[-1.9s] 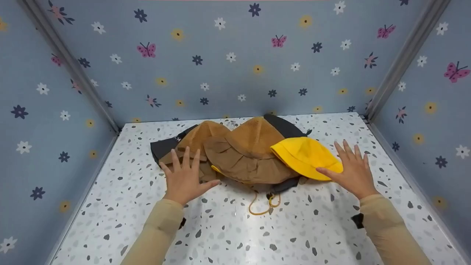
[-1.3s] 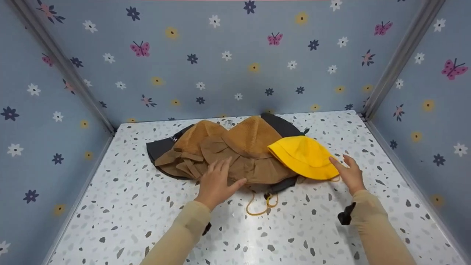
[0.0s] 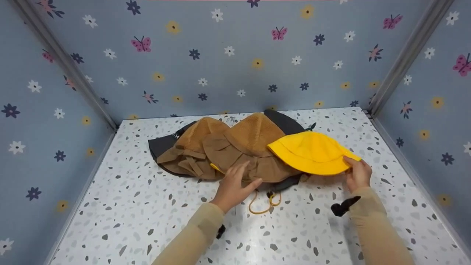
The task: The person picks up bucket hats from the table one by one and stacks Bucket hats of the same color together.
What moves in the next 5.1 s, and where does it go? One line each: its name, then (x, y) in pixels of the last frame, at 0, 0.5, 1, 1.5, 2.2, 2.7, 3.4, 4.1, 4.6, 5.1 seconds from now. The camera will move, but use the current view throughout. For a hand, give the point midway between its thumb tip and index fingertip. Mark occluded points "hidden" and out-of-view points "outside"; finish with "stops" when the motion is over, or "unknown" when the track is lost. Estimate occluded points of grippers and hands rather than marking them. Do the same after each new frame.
yellow bucket hat with green sprout: (312, 152) (310, 154) (310, 145) (292, 145) (272, 152) (261, 158) (229, 184) (207, 209) (190, 219) (186, 225)
left hand: (250, 167) (248, 166) (241, 158) (230, 152) (221, 145) (212, 149) (188, 163) (173, 187) (160, 201) (155, 207)
right hand: (341, 151) (334, 152) (338, 142) (322, 141) (304, 147) (295, 151) (264, 173) (239, 196) (225, 205) (221, 211)

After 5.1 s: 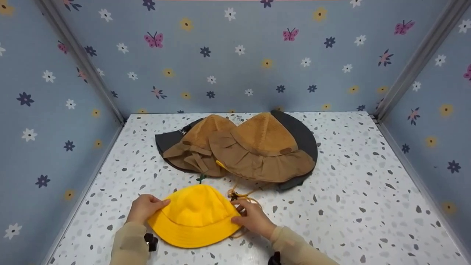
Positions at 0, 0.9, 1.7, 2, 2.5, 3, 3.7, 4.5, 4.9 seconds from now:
yellow bucket hat with green sprout: (197, 216) (200, 215) (194, 214) (185, 208) stops
brown ruffled bucket hat: (261, 149) (261, 149) (261, 149) (261, 149) (261, 149) (260, 148) (257, 148) (256, 159) (258, 160)
left hand: (160, 200) (161, 201) (162, 199) (164, 195) (180, 183) (203, 164) (222, 163) stops
right hand: (225, 207) (226, 208) (239, 190) (254, 181) (271, 173) (272, 169) (274, 168) (272, 177) (272, 177)

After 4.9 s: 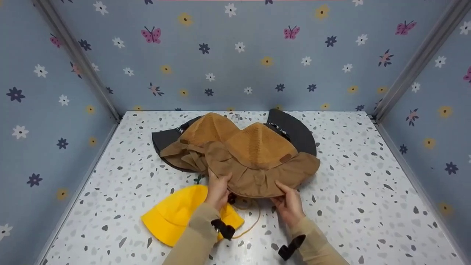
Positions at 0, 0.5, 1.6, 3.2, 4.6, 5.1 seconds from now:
brown ruffled bucket hat: (261, 162) (260, 163) (268, 176) (319, 209) (314, 219) (314, 219)
left hand: (218, 162) (221, 162) (217, 164) (253, 189) (250, 200) (249, 202)
right hand: (271, 177) (280, 171) (307, 169) (377, 187) (359, 210) (357, 211)

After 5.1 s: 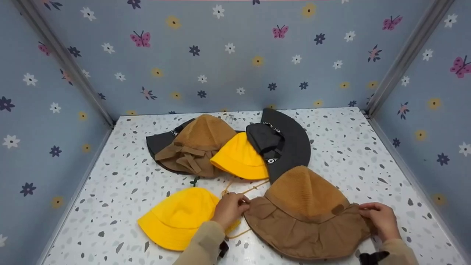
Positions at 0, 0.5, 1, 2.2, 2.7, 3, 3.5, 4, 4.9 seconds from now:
yellow bucket hat: (240, 157) (240, 157) (240, 157) (239, 156) (239, 158) (240, 155) (239, 149) (230, 148) (240, 151)
left hand: (245, 202) (245, 202) (242, 198) (219, 159) (215, 164) (218, 158) (215, 154) (208, 154) (203, 156)
right hand: (352, 205) (351, 205) (351, 201) (320, 181) (290, 183) (284, 180) (275, 182) (274, 174) (274, 164)

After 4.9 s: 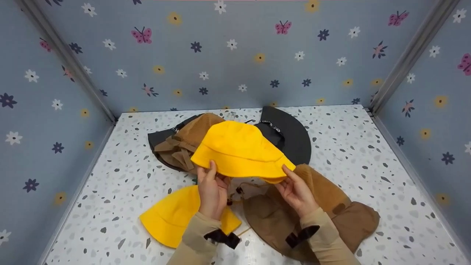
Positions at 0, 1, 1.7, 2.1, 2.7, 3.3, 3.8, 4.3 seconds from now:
yellow bucket hat: (240, 151) (236, 163) (221, 168) (195, 180) (182, 207) (189, 204) (191, 206) (193, 207)
left hand: (204, 153) (189, 161) (165, 159) (136, 169) (133, 191) (140, 194) (144, 193) (148, 194)
right hand: (276, 162) (274, 166) (266, 161) (242, 177) (222, 204) (227, 202) (227, 207) (226, 206)

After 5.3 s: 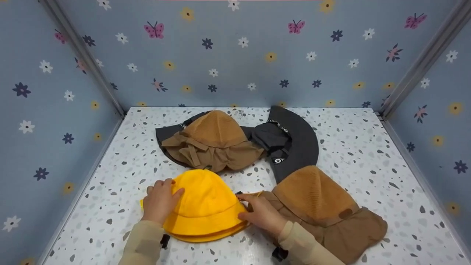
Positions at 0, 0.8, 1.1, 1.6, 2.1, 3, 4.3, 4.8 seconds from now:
yellow bucket hat: (200, 203) (180, 201) stops
brown ruffled bucket hat with bow: (213, 141) (213, 141) (213, 141) (213, 141) (209, 136) (210, 137) (220, 143) (226, 141)
left hand: (174, 183) (195, 157) (199, 156) (204, 158) (211, 161) (214, 163) (222, 162) (222, 159)
right hand: (232, 201) (253, 160) (253, 157) (249, 154) (248, 155) (246, 154) (242, 158) (249, 152)

